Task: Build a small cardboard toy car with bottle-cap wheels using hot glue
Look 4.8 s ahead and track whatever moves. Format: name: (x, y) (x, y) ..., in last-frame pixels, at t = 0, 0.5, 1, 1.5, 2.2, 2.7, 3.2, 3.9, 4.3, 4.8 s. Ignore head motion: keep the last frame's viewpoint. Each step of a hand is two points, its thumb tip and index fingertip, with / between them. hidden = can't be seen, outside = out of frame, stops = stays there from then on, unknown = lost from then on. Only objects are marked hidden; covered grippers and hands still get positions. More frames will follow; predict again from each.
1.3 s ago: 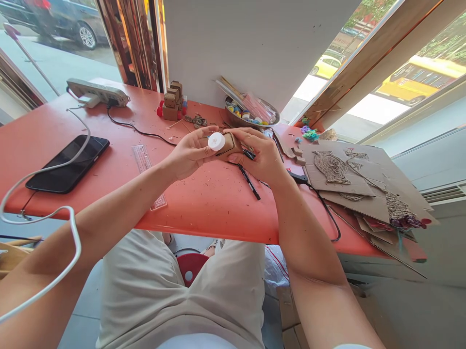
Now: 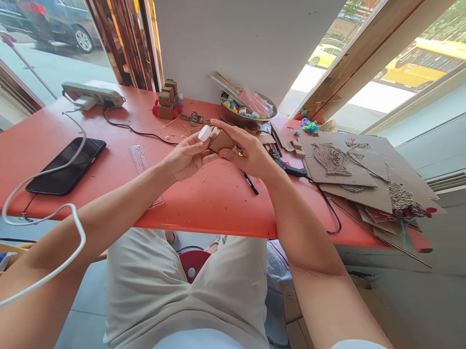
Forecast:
folded cardboard piece with black print: (221, 142) (221, 142) (220, 143) (224, 137) (218, 134) (207, 152) (208, 157) (156, 107) (188, 116) (194, 118)
cardboard car chassis with white bottle-cap wheels: (213, 139) (214, 139) (213, 141) (216, 135) (212, 137) (208, 160) (203, 169) (161, 117) (191, 125) (197, 126)
black-handled scissors: (247, 151) (247, 151) (247, 151) (247, 151) (247, 151) (247, 151) (247, 151) (247, 151) (242, 146) (240, 125)
left hand: (212, 141)/(212, 131) (212, 140)/(213, 135) (214, 142)/(212, 135) (218, 139)/(219, 135) (221, 145)/(214, 140) (214, 166)/(217, 153) (215, 164)/(203, 156) (159, 97)/(153, 104) (187, 107)/(188, 112) (195, 114)/(195, 117)
right hand: (213, 151)/(202, 123) (217, 144)/(205, 121) (215, 147)/(203, 123) (214, 144)/(215, 117) (208, 146)/(213, 128) (210, 160)/(207, 147) (203, 158)/(206, 140) (276, 162)/(284, 159) (241, 162)/(248, 159) (226, 149)/(230, 138)

